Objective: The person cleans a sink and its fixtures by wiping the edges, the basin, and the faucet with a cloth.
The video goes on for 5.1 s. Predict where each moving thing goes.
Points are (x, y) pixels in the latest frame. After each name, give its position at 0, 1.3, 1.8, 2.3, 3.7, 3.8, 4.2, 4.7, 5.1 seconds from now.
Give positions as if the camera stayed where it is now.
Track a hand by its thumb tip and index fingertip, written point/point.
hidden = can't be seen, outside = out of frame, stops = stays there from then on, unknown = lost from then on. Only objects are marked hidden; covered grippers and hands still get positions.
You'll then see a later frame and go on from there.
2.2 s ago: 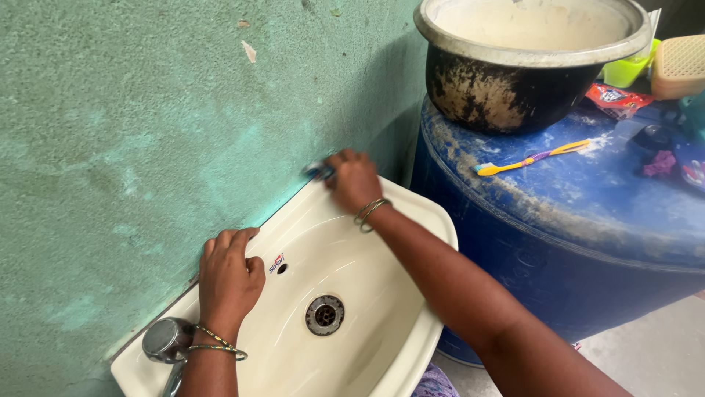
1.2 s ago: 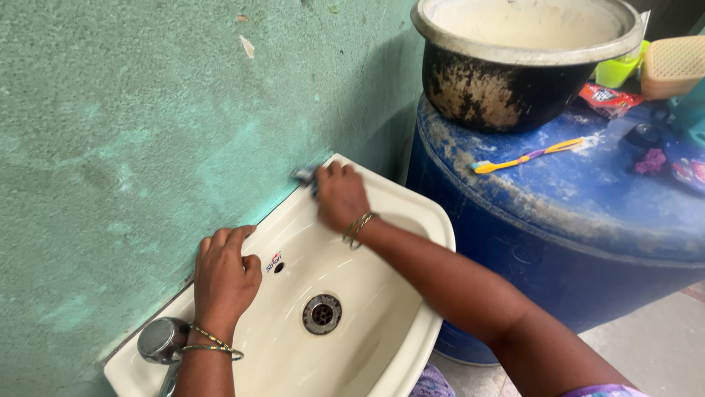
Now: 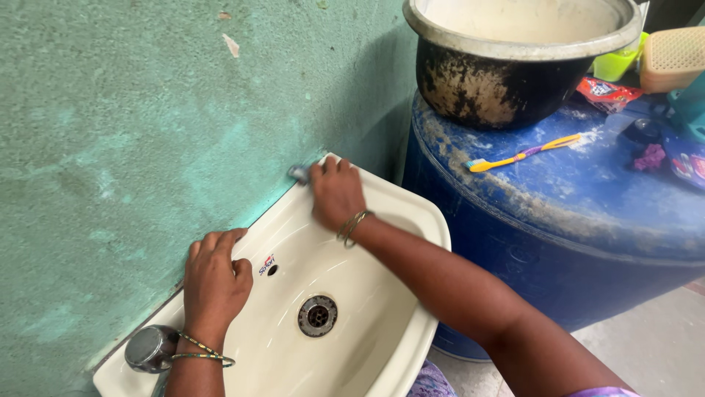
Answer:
blue patterned cloth: (300, 174) (297, 178) (315, 160) (326, 164) (286, 187) (313, 177) (303, 193) (308, 177) (313, 185)
right hand: (326, 194)/(318, 170) (321, 197)/(312, 172) (330, 171)/(328, 150) (345, 177)/(340, 167) (300, 196)/(291, 180) (319, 185)/(319, 172) (312, 221)/(307, 199) (310, 187)/(312, 176) (315, 203)/(323, 183)

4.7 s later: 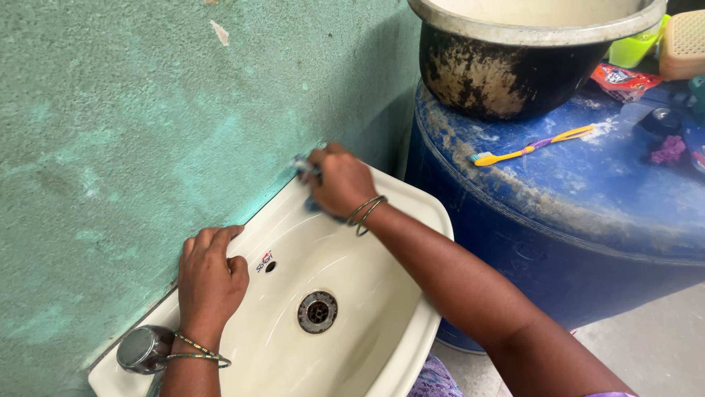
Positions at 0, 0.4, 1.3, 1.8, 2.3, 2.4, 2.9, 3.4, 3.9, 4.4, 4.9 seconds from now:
right hand: (309, 181)/(311, 169) (314, 197)/(323, 176) stops

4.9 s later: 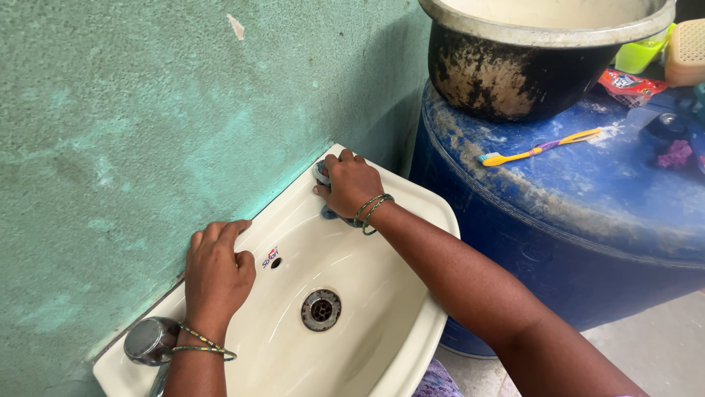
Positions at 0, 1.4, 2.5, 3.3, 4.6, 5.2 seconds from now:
blue patterned cloth: (322, 172) (323, 172) (321, 170) (322, 148) (263, 199) (264, 198)
left hand: (238, 253)/(245, 224) (240, 252)/(245, 223) (239, 249)/(246, 222) (239, 247)/(246, 219) (242, 226)/(239, 207) (245, 236)/(247, 211)
right hand: (316, 193)/(328, 172) (317, 192)/(330, 172) (316, 189)/(328, 172) (318, 175)/(326, 147) (280, 209)/(273, 193) (294, 208)/(274, 196)

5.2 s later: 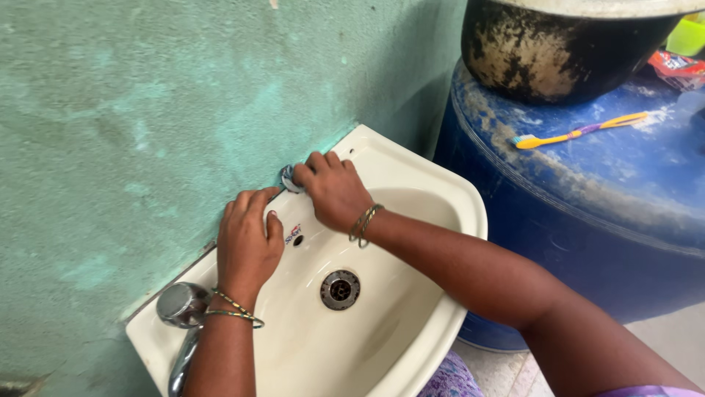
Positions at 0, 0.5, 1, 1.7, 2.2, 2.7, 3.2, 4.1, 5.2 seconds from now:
blue patterned cloth: (290, 179) (350, 132) (313, 182) (351, 186) (280, 211) (338, 215) (353, 165) (336, 200) (312, 216)
left hand: (272, 214)/(275, 189) (272, 218)/(273, 196) (260, 223)/(269, 187) stops
right hand: (319, 190)/(300, 177) (368, 147)/(363, 132) (321, 208)/(320, 187) (343, 189)/(353, 155) (295, 250)/(282, 233) (331, 202)/(326, 187) (350, 137)/(352, 121) (333, 190)/(342, 163) (312, 204)/(317, 182)

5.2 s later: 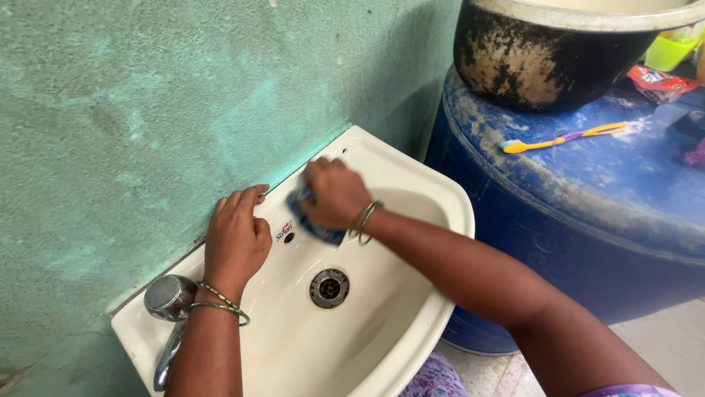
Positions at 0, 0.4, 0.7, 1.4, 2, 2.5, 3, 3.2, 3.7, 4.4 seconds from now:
blue patterned cloth: (306, 214) (300, 185) (334, 162) (281, 216) (325, 164) (308, 195) (286, 202) (285, 210) (344, 126) (303, 185)
left hand: (254, 220)/(263, 188) (253, 219)/(261, 180) (254, 219)/(260, 179) (255, 219)/(259, 177) (257, 215)/(262, 181) (296, 219)/(280, 216) (261, 189)/(244, 178) (264, 191)/(252, 175) (269, 195)/(255, 173) (261, 198)/(257, 174)
right hand: (307, 202)/(313, 181) (304, 181)/(305, 158) (339, 153)/(345, 131) (290, 210)/(278, 194) (333, 133)/(339, 124) (309, 145)/(318, 135) (299, 155)/(305, 130) (278, 207)/(275, 170) (337, 107)/(351, 101) (291, 208)/(297, 162)

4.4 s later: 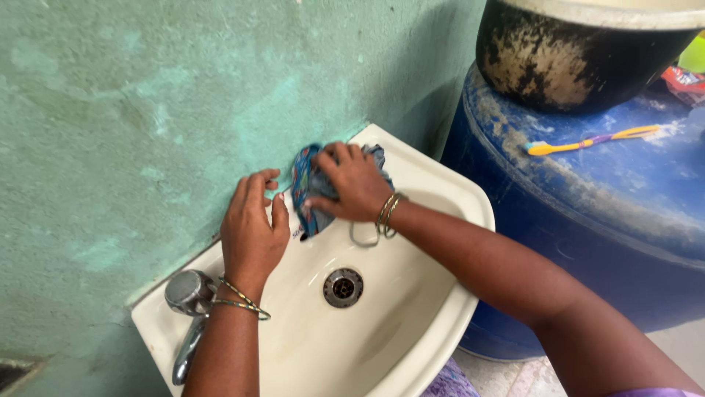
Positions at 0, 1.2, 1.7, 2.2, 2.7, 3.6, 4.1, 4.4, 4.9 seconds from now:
blue patterned cloth: (319, 185) (319, 175) (291, 206) (337, 165) (352, 154) (326, 171) (300, 194) (331, 168) (353, 148)
right hand: (307, 208)/(314, 163) (323, 198)/(313, 166) (291, 224)/(278, 200) (347, 175)/(334, 149) (363, 163)/(353, 137) (338, 182)/(325, 155) (313, 210)/(299, 178) (334, 188)/(328, 156) (356, 166)/(358, 131)

